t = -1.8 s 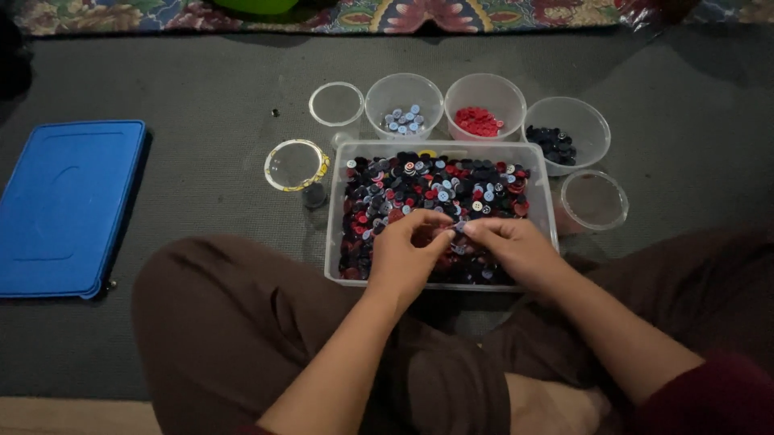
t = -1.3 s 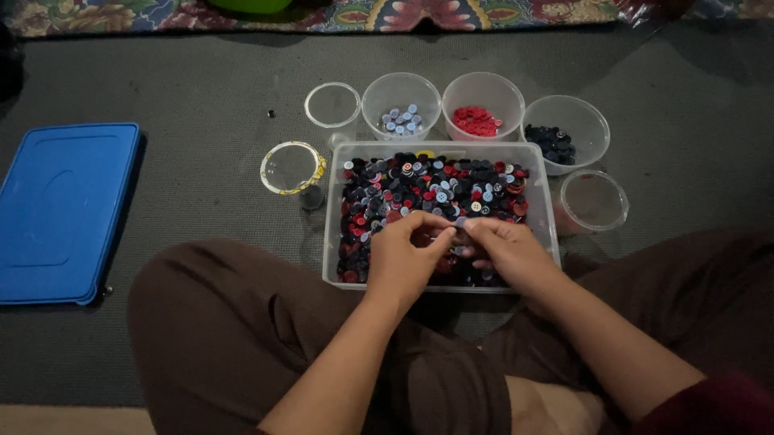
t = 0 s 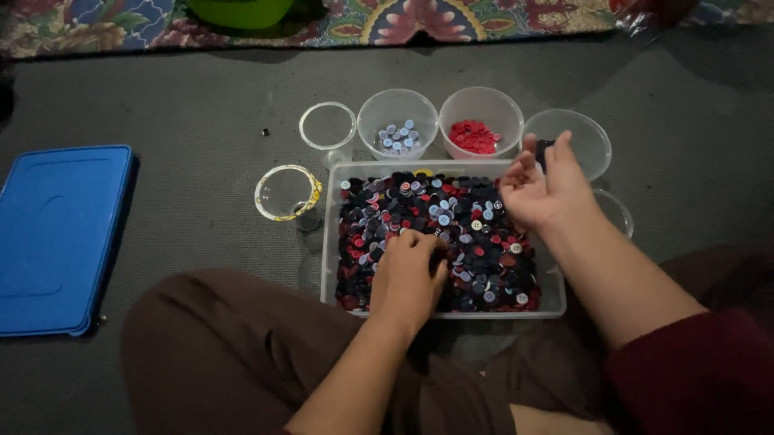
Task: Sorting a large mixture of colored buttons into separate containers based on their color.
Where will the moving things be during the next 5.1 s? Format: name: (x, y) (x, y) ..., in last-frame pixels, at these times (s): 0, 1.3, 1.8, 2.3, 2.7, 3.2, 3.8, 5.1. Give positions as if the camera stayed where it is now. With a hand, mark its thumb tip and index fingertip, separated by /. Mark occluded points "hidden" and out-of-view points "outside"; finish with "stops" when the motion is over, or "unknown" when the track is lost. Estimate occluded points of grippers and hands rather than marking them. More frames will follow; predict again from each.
left hand: (445, 266)/(444, 252) (449, 265)/(446, 256) (470, 266)/(467, 253) (436, 268)/(385, 238) (468, 266)/(428, 211) (425, 243)/(417, 216) (442, 266)/(439, 255) (423, 239)/(422, 221)
right hand: (571, 134)/(544, 143) (493, 270)/(489, 250) (478, 272)/(477, 237) (454, 290)/(477, 247) (448, 275)/(457, 227) (492, 251)/(485, 226) (464, 252)/(463, 232) (503, 227)/(500, 226)

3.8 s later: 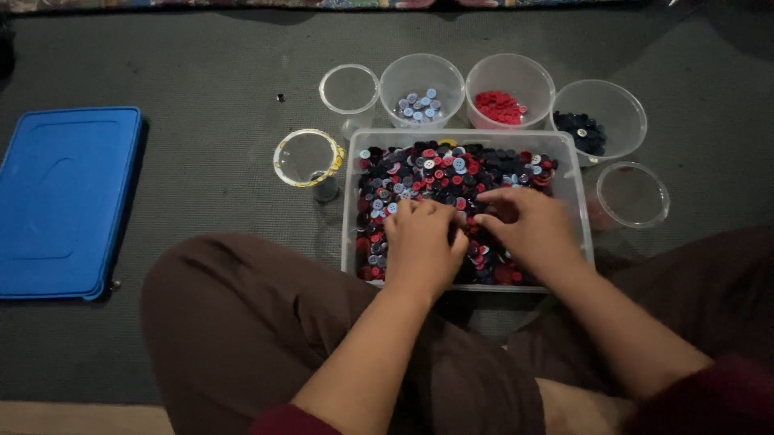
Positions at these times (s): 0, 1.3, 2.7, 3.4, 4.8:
left hand: (461, 235)/(457, 225) (445, 206)/(444, 187) (486, 195)/(484, 192) (467, 234)/(467, 226) (436, 197)/(422, 186)
right hand: (482, 223)/(481, 203) (526, 197)/(520, 197) (530, 138)/(532, 149) (593, 131)/(611, 108) (551, 152)/(533, 165)

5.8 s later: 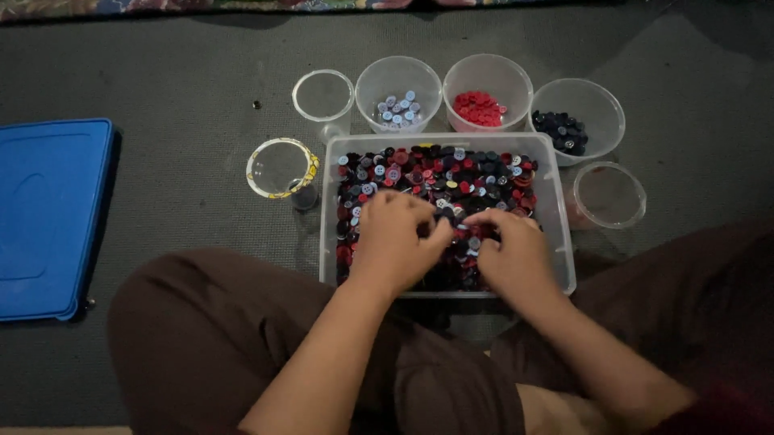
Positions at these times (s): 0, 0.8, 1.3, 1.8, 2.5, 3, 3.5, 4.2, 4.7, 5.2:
left hand: (445, 226)/(426, 240) (435, 222)/(434, 212) (440, 225)/(438, 207) (453, 235)/(453, 214) (467, 222)/(458, 218) (488, 186)/(482, 190) (531, 127)/(531, 131) (439, 234)/(426, 217) (427, 231)/(430, 227) (426, 231)/(432, 224)
right hand: (492, 247)/(466, 227) (450, 227)/(446, 206) (478, 215)/(475, 204) (491, 211)/(490, 198) (500, 208)/(500, 198) (532, 161)/(521, 176) (520, 185)/(502, 194) (451, 241)/(456, 215) (472, 237)/(473, 225) (486, 224)/(487, 203)

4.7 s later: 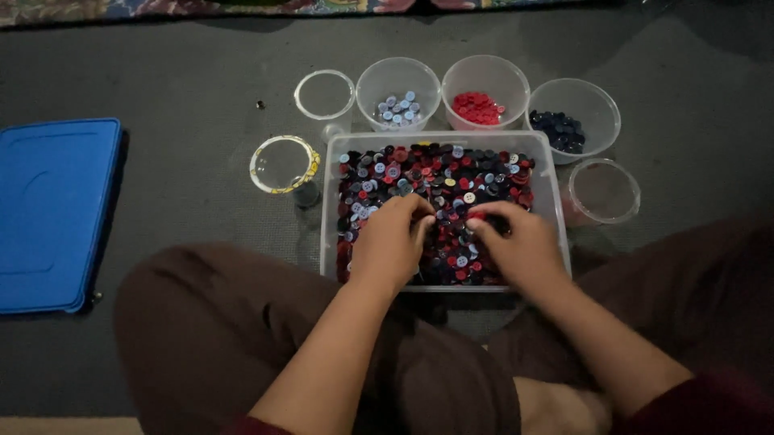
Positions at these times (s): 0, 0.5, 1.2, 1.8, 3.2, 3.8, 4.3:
small dark button: hidden hidden hidden hidden (475, 235) (462, 226) hidden
left hand: (430, 221)/(432, 218) (428, 222)/(435, 215) (439, 232)/(442, 220) (451, 238)/(446, 231) (469, 254)/(469, 239) (459, 229)/(442, 211) (455, 231)/(451, 218)
right hand: (473, 228)/(474, 217) (487, 215)/(488, 195) (466, 240)/(463, 232) (471, 244)/(467, 235) (476, 239)/(474, 228) (464, 238)/(464, 221) (476, 219)/(479, 209)

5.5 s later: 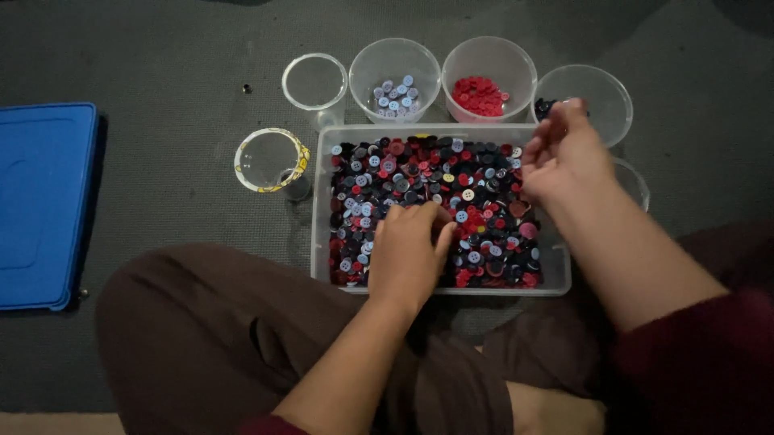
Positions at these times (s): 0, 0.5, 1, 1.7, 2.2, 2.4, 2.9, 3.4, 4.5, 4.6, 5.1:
small red button: hidden hidden hidden hidden (545, 110) (516, 123) hidden hidden hidden hidden hidden
handful of mixed buttons: hidden hidden hidden hidden hidden hidden hidden hidden (442, 225) (445, 219) (466, 227)
left hand: (454, 228)/(447, 224) (456, 244)/(450, 233) (450, 239)/(444, 229) (447, 238)/(443, 231) (445, 239)/(442, 230) (445, 238)/(441, 231) (446, 236)/(443, 232) (428, 227)/(392, 200) (413, 200)/(408, 193) (407, 193)/(411, 187) (419, 201)/(408, 181)
right hand: (586, 100)/(568, 112) (463, 197)/(470, 174) (536, 146)/(524, 138) (569, 150)/(587, 147) (559, 111)/(550, 108) (526, 126)/(520, 121) (481, 162)/(468, 147) (457, 234)/(465, 206) (476, 212)/(475, 196) (486, 203)/(479, 184) (499, 209)/(485, 182)

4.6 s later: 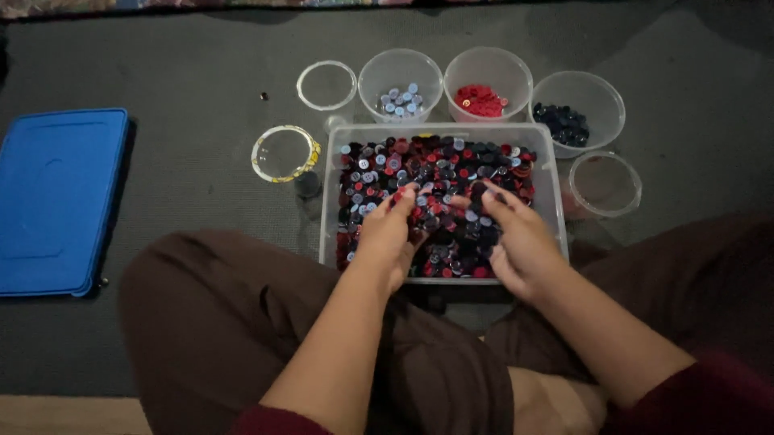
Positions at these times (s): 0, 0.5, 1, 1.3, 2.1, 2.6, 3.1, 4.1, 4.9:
handful of mixed buttons: (445, 208) (464, 214) hidden hidden hidden hidden hidden hidden hidden
left hand: (409, 183)/(413, 180) (420, 188)/(410, 173) (400, 175)/(393, 158) (417, 206)/(428, 194) (448, 222)/(443, 212) (450, 206)/(447, 207) (450, 204)/(450, 201) (471, 215)/(466, 204) (437, 206)/(436, 206)
right hand: (483, 190)/(477, 175) (495, 195)/(481, 172) (473, 215)/(469, 195) (457, 233)/(457, 220) (483, 221)/(482, 210) (472, 234)/(465, 220) (486, 217)/(486, 205) (479, 212)/(478, 200) (591, 102)/(580, 126)

